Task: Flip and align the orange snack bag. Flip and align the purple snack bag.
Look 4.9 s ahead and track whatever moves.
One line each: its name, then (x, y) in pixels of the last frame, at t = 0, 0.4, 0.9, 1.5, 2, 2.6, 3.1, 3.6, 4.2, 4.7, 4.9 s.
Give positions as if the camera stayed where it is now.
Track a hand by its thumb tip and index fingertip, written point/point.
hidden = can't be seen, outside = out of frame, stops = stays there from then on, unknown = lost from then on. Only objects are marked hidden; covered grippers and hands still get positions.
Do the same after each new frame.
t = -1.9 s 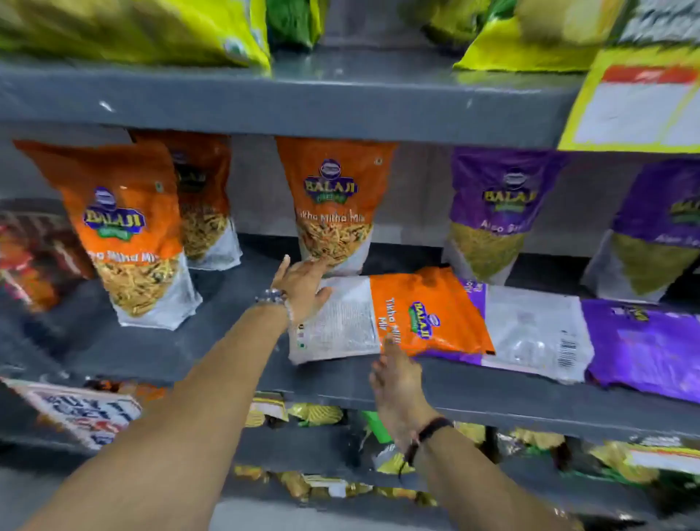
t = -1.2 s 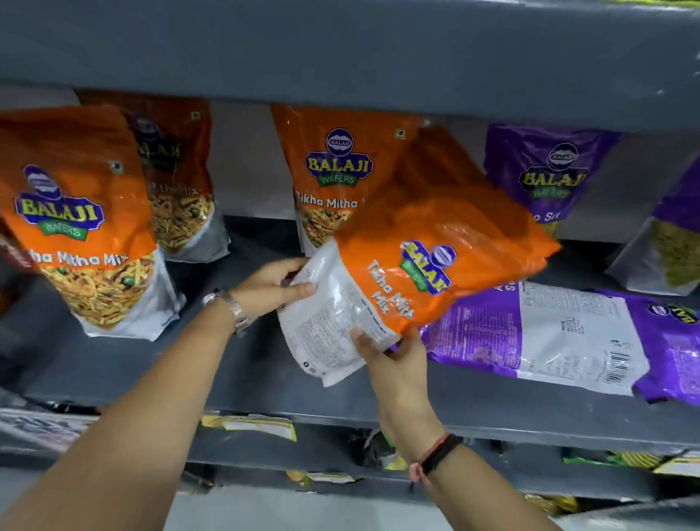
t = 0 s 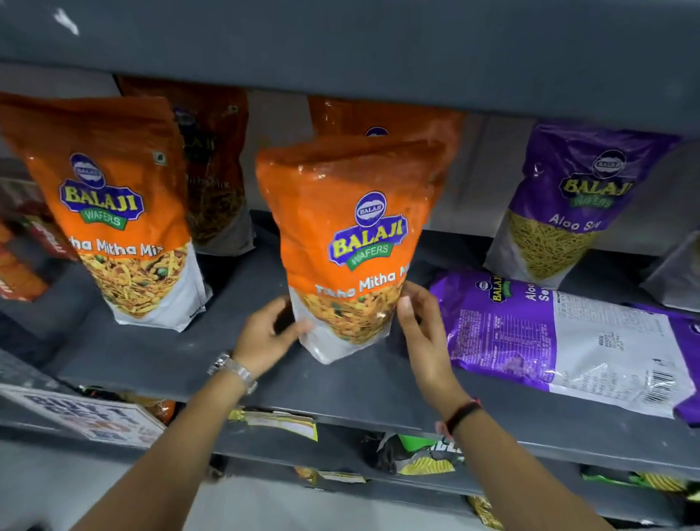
orange Tikha Mitha Mix bag: (350, 246) (364, 235) (355, 244) stops
purple Aloo Sev bag: (558, 342) (558, 342) (524, 339) (505, 329) (539, 265) (571, 269) (558, 260) (596, 266) stops
purple Aloo Sev bag: (685, 350) (685, 350) (685, 350) (685, 350) (685, 350) (685, 350) (685, 350) (685, 350) outside outside outside
left hand: (320, 320)/(307, 295) (329, 321)/(305, 276) (503, 366)/(492, 362) (555, 378)/(558, 373) (586, 369)/(541, 316) (621, 382)/(540, 320) (569, 362)/(512, 308) (556, 343)/(490, 301) outside outside outside
right hand: (393, 299)/(400, 283) (367, 329)/(389, 286) (581, 295)/(570, 284) (623, 328)/(603, 310) (581, 358)/(595, 314) (632, 306)/(590, 288) (576, 354)/(584, 293) (652, 344)/(676, 298) outside outside outside

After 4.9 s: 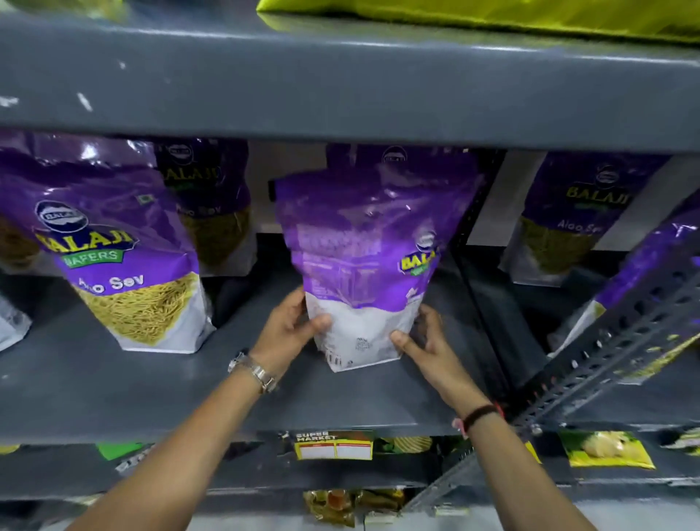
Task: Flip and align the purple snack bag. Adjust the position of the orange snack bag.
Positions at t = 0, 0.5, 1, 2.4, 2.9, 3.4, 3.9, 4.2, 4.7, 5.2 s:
orange Tikha Mitha Mix bag: (11, 323) (11, 323) (11, 323) (11, 323) (11, 323) (11, 323) (11, 323) (11, 323) (11, 323) outside
purple Aloo Sev bag: (104, 246) (104, 246) (104, 246) (104, 246) (104, 246) (138, 252) (174, 272) (171, 271) (172, 278) (172, 278)
purple Aloo Sev bag: (366, 263) (392, 267) (379, 267) (402, 278) (424, 281) (424, 281) (424, 281) (424, 281) (424, 281) hidden
left hand: (342, 320)/(336, 288) (330, 328)/(299, 277) (376, 354)/(329, 286) (371, 380)/(348, 338) (142, 343)/(105, 320) (118, 347)/(134, 314) (158, 378)/(140, 341) (157, 379)/(140, 338) outside outside
right hand: (384, 336)/(400, 310) (408, 348)/(408, 331) (420, 329)/(394, 307) (407, 385)/(426, 341) (261, 368)/(273, 341) (177, 353)/(210, 314) (198, 380)/(228, 337) (193, 384)/(227, 333) outside/(12, 345) outside/(4, 319)

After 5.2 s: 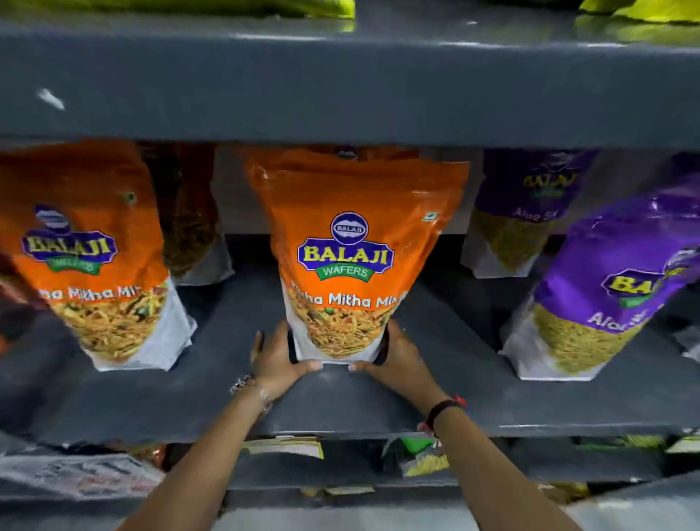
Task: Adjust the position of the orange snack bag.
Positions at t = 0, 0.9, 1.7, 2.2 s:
orange Tikha Mitha Mix bag: (348, 257) (360, 280) (368, 285) (368, 285)
orange Tikha Mitha Mix bag: (85, 257) (85, 257) (120, 258) (130, 270)
left hand: (329, 361)/(301, 318) (331, 389)/(301, 340) (130, 367)/(75, 322) (124, 384)/(103, 349)
right hand: (347, 364)/(369, 322) (355, 397)/(391, 332) (139, 378)/(195, 308) (154, 386)/(195, 338)

